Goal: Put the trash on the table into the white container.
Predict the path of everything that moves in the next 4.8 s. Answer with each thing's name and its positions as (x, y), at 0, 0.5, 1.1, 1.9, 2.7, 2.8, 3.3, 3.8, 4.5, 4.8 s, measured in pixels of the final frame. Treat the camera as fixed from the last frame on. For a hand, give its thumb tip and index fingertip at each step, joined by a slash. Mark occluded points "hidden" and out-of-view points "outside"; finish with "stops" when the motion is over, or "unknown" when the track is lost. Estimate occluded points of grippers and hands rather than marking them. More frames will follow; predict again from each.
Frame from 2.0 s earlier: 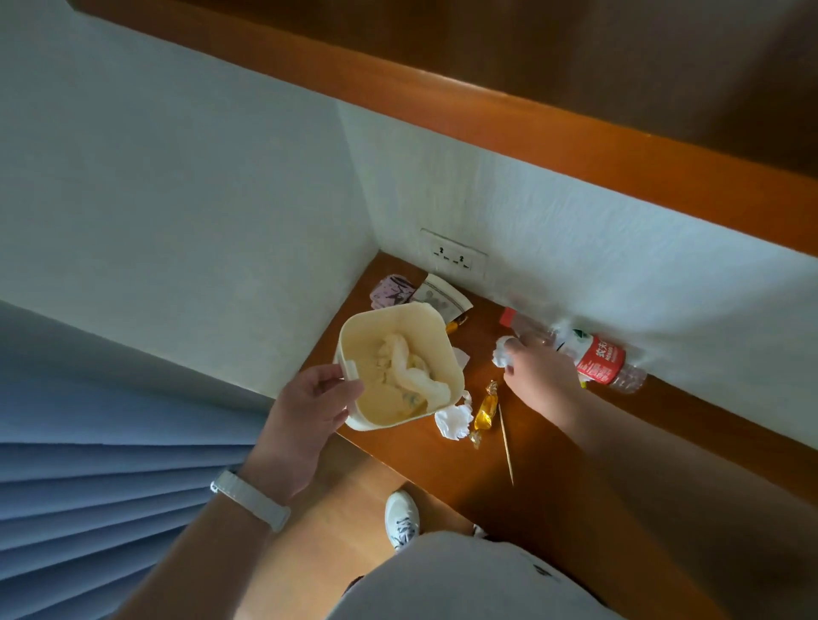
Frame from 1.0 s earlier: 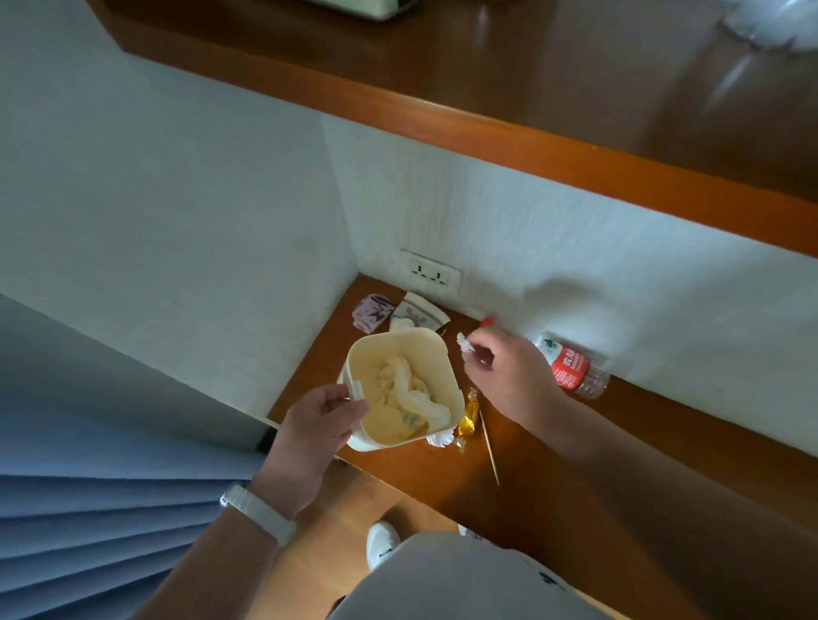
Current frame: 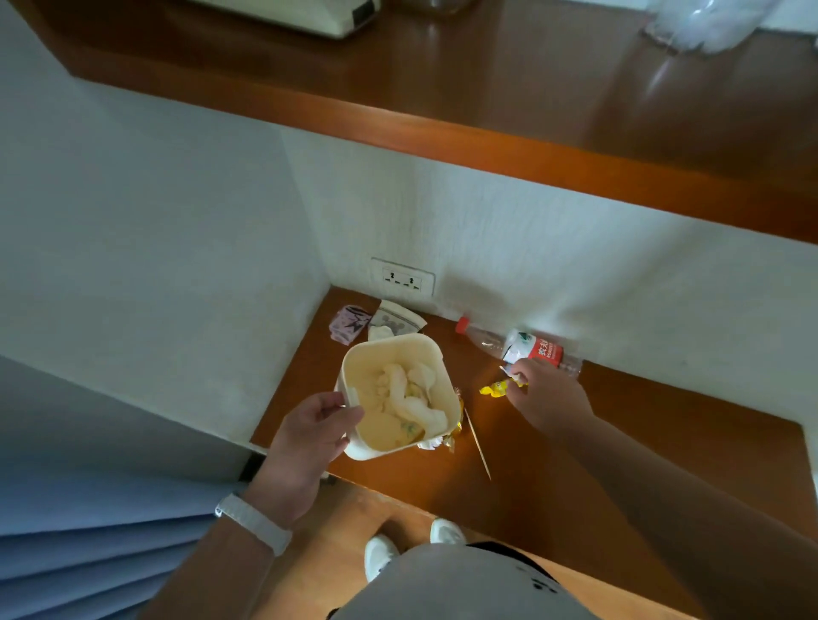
white plastic container: (399, 395) (428, 394) (449, 416) (481, 424) (462, 412) (457, 414) (441, 408) (434, 397) (423, 398) (415, 406)
small white scrap: (511, 373) (511, 373) (519, 393) (498, 377) hidden hidden hidden hidden hidden hidden
yellow snack wrapper: (498, 387) (498, 387) (498, 387) hidden (504, 396) (500, 391) (497, 359) (469, 395) (437, 434) (431, 444)
left hand: (359, 409)/(354, 401) (389, 414)/(387, 408) (415, 440)/(411, 432) (453, 442)/(445, 435) (430, 433)/(425, 428) (426, 436)/(419, 430) (411, 427)/(400, 423) (408, 413)/(395, 408) (391, 418)/(382, 412) (385, 427)/(373, 423)
right hand: (510, 379)/(512, 370) (517, 382)/(513, 371) (523, 391)/(517, 389) (499, 378)/(497, 373) (514, 406)/(515, 390) (510, 405)/(515, 393) (506, 376)/(505, 365) (482, 397)/(469, 382) (487, 389)/(478, 380) (482, 424)/(486, 421)

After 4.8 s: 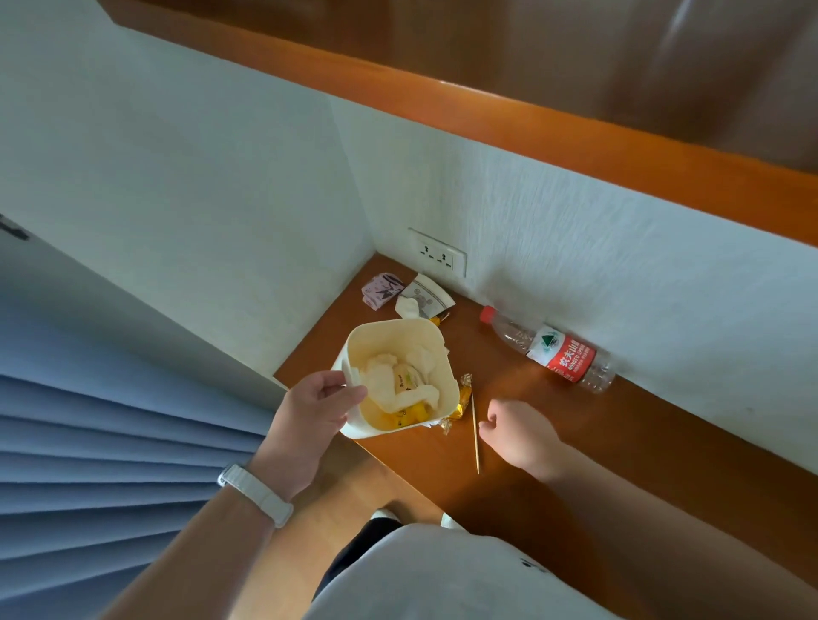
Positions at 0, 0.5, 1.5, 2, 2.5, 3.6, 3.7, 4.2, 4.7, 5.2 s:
white plastic container: (399, 376) (382, 394) (415, 395) (407, 406) (381, 398) (388, 400) (396, 395) (396, 389) (394, 388) (362, 394)
yellow snack wrapper: (406, 415) (397, 433) (424, 435) (419, 445) (396, 436) (402, 436) (411, 432) (416, 426) (408, 426) (381, 429)
wooden skewer: (476, 433) (470, 405) (493, 355) (435, 375) (397, 378) (410, 376) (419, 371) (416, 364) (413, 356) (379, 357)
orange candy wrapper: (461, 400) (461, 400) (461, 400) (461, 400) (461, 400) (471, 378) (470, 370) (391, 391) (370, 400) (349, 395)
crumpled white tissue: (432, 423) (432, 423) (432, 423) (432, 423) (432, 423) (432, 423) hidden hidden hidden (431, 403)
left hand: (361, 386)/(357, 381) (341, 408)/(339, 403) (373, 406)/(371, 398) (364, 414)/(363, 409) (343, 409)/(343, 406) (353, 410)/(349, 407) (359, 405)/(354, 401) (359, 396)/(358, 391) (353, 395)/(353, 392) (323, 405)/(322, 404)
right hand: (481, 417)/(490, 415) (478, 411)/(484, 406) (473, 335)/(477, 334) (439, 352)/(440, 348) (464, 387)/(469, 377) (461, 387)/(469, 382) (454, 377)/(459, 367) (404, 375)/(395, 357) (443, 365)/(441, 345) (444, 416)/(443, 391)

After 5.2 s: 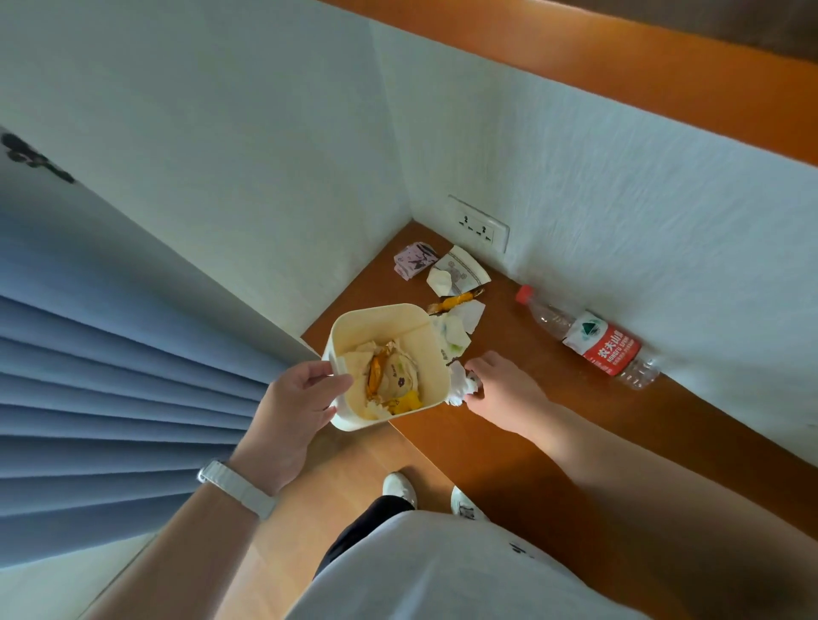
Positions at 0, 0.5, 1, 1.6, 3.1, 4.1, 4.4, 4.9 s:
white plastic container: (387, 366) (375, 377) (387, 357) (352, 341) (327, 345) (314, 333) (332, 334) (345, 331)
yellow snack wrapper: (404, 403) (394, 412) (406, 395) (370, 378) (348, 377) (332, 368) (347, 368) (363, 363)
wooden skewer: (409, 332) (396, 341) (385, 326) (372, 307) (344, 310) (335, 297) (354, 299) (367, 297)
orange candy wrapper: (376, 372) (363, 385) (374, 363) (333, 348) (310, 353) (283, 353) (305, 352) (324, 348)
crumpled white tissue: (459, 384) (460, 384) (417, 334) (362, 351) (339, 353) hidden hidden hidden
white and green packet: (450, 336) (450, 336) (450, 336) (450, 336) (420, 281) (308, 329) (326, 332) (342, 328)
left hand: (347, 373)/(347, 372) (335, 387)/(334, 386) (348, 363)/(351, 363) (312, 351)/(314, 346) (286, 360)/(289, 356) (279, 343)/(280, 339) (293, 344)/(298, 340) (309, 343)/(311, 340)
right hand: (468, 395)/(469, 370) (472, 380)/(473, 381) (428, 345)/(431, 334) (407, 325)/(418, 303) (431, 304)/(438, 294) (358, 314)/(368, 303) (432, 327)/(439, 311) (465, 341)/(464, 320)

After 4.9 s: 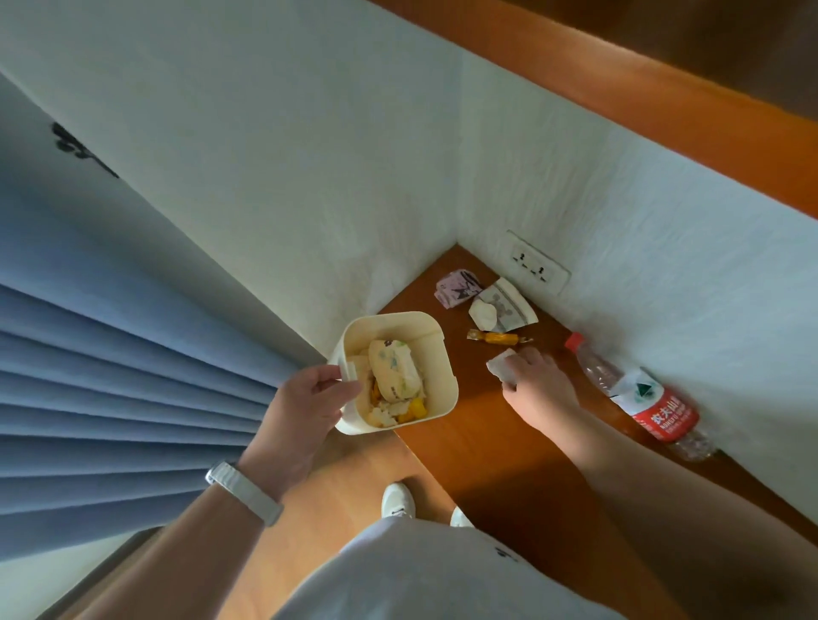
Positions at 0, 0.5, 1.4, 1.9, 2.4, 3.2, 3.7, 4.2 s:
white plastic container: (396, 372) (405, 375) (388, 388) (384, 375) (393, 376) (410, 393) (390, 373) (388, 349)
yellow snack wrapper: (413, 409) (419, 413) (408, 429) (400, 414) (411, 413) (428, 434) (405, 416) (409, 385)
white and green packet: (395, 369) (402, 373) (386, 382) (381, 372) (392, 371) (411, 388) (388, 361) (383, 346)
flat white paper piece: (502, 366) (500, 367) (402, 371) hidden hidden hidden hidden hidden
orange candy wrapper: (500, 337) (500, 337) (500, 337) (500, 337) (486, 360) (438, 363) (376, 405) (369, 381)
left hand: (358, 381)/(359, 377) (365, 386)/(365, 380) (361, 397)/(360, 386) (345, 393)/(343, 385) (355, 394)/(352, 384) (379, 409)/(371, 391) (357, 387)/(352, 375) (351, 365)/(349, 359)
right hand: (508, 383)/(508, 360) (512, 376)/(508, 374) (398, 379)/(400, 355) (491, 357)/(494, 326) (498, 361)/(495, 351) (440, 365)/(450, 354) (404, 398)/(409, 376) (478, 323)/(482, 304)

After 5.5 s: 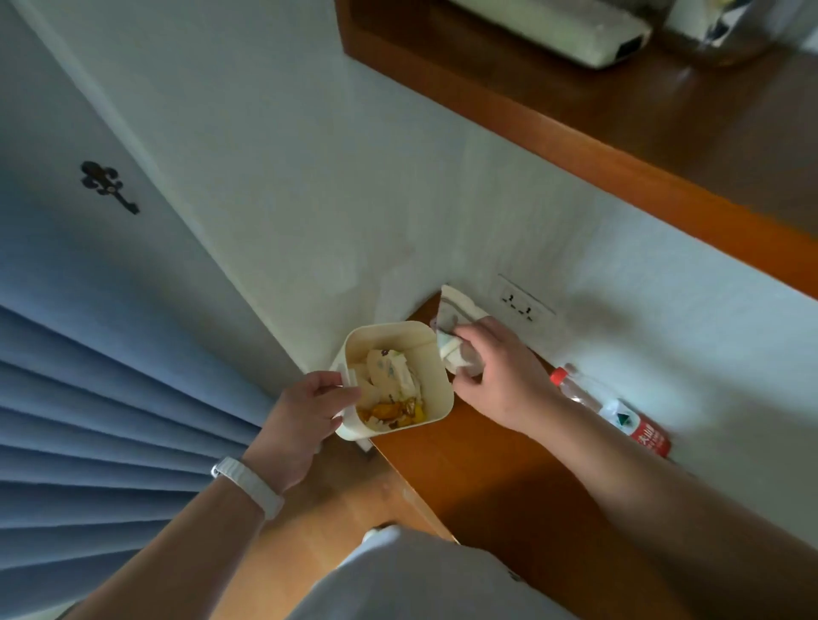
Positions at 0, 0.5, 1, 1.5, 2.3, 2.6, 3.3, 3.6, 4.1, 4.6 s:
white plastic container: (395, 378) (401, 386) (396, 372) (381, 376) (393, 378) (411, 397) (448, 416) (469, 410) (478, 423) (461, 414)
white and green packet: (392, 375) (389, 359) (382, 349) (363, 355) (377, 353) hidden hidden hidden hidden hidden
orange candy wrapper: (386, 410) (380, 425) (375, 412) (361, 420) (371, 419) (386, 438) (419, 451) (443, 446) (452, 458) (440, 447)
crushed paper cup: (459, 327) (411, 393) (406, 380) (391, 380) (403, 387) (421, 415) (460, 429) (485, 420) (493, 432) (478, 422)
crumpled purple wrapper: (450, 325) (450, 325) (450, 325) (444, 325) (432, 329) (402, 370) (424, 388) (446, 383) (454, 397) (438, 388)
plastic bottle with red cap: (617, 415) (617, 415) (617, 415) (617, 415) (617, 415) (617, 415) (617, 415) (617, 415) (603, 425) (581, 401)
left hand: (360, 392)/(354, 386) (372, 399)/(366, 389) (364, 381)/(353, 373) (343, 397)/(342, 391) (358, 390)/(351, 384) (379, 406)/(370, 394) (408, 419)/(406, 413) (434, 410)/(426, 403) (442, 427)/(438, 421) (429, 417)/(424, 412)
right hand: (458, 370)/(452, 331) (427, 424)/(403, 395) (465, 343)/(461, 329) (442, 351)/(445, 326) (446, 347)/(454, 348) (432, 366)/(426, 369) (529, 389)/(529, 371) (572, 417)/(573, 382) (584, 430)/(567, 399) (574, 368)/(599, 345)

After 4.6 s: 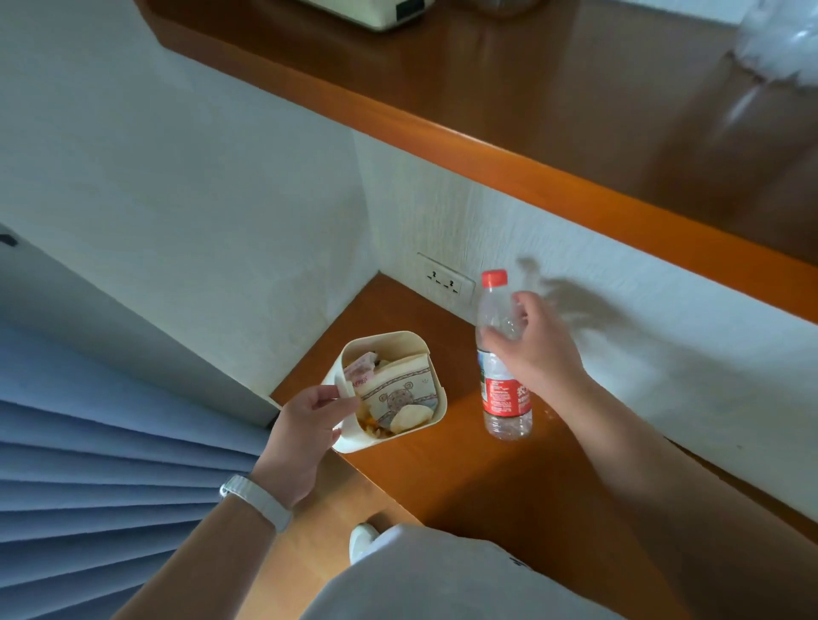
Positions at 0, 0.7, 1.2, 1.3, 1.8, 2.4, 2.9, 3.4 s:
white plastic container: (387, 390) (362, 377) (351, 363) (352, 364) (356, 355) (368, 322) (367, 285) (373, 270)
crushed paper cup: (400, 394) (398, 394) (362, 343) (363, 345) (361, 331) (369, 299) (362, 268) (367, 252)
crumpled purple wrapper: (360, 369) (336, 358) (328, 346) (330, 346) (326, 342) (341, 312) (341, 284) (347, 269)
plastic bottle with red cap: (502, 358) (388, 349) (367, 379) (367, 380) (363, 364) (374, 326) (373, 291) (381, 272)
left hand: (354, 399)/(352, 395) (331, 378)/(335, 384) (331, 375)/(328, 374) (332, 377)/(327, 373) (322, 367)/(324, 367) (342, 334)/(343, 337) (347, 306)/(353, 308) (356, 289)/(356, 298)
right hand: (482, 327)/(506, 302) (395, 331)/(415, 311) (345, 407)/(376, 352) (345, 409)/(375, 355) (378, 390)/(414, 333) (371, 358)/(403, 321) (372, 319)/(401, 283) (382, 287)/(406, 262)

